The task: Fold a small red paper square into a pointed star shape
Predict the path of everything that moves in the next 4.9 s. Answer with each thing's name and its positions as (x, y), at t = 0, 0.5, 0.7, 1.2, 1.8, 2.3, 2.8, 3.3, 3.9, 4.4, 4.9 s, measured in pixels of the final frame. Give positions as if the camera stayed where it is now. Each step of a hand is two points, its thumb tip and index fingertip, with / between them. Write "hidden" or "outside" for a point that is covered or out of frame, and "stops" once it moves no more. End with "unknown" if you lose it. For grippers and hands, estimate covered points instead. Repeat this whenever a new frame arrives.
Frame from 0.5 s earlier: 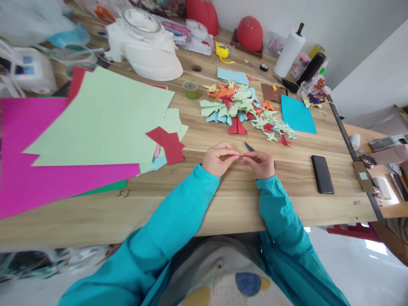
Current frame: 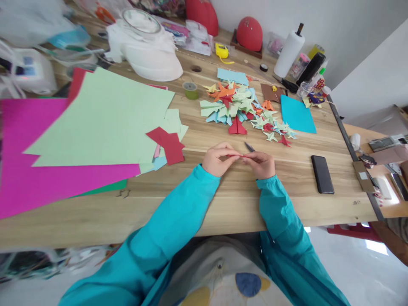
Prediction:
small red folded paper: (240, 156) (240, 157) (240, 157) (241, 158) (240, 157) (241, 157) (238, 153) (238, 152) (234, 163) stops
right hand: (242, 161)/(242, 156) (242, 161)/(242, 157) (242, 162)/(241, 158) (242, 160)/(242, 161) (242, 160)/(241, 158) (241, 160)/(245, 160) (258, 147)/(248, 149) (250, 152)/(248, 149) (243, 159)/(243, 157) stops

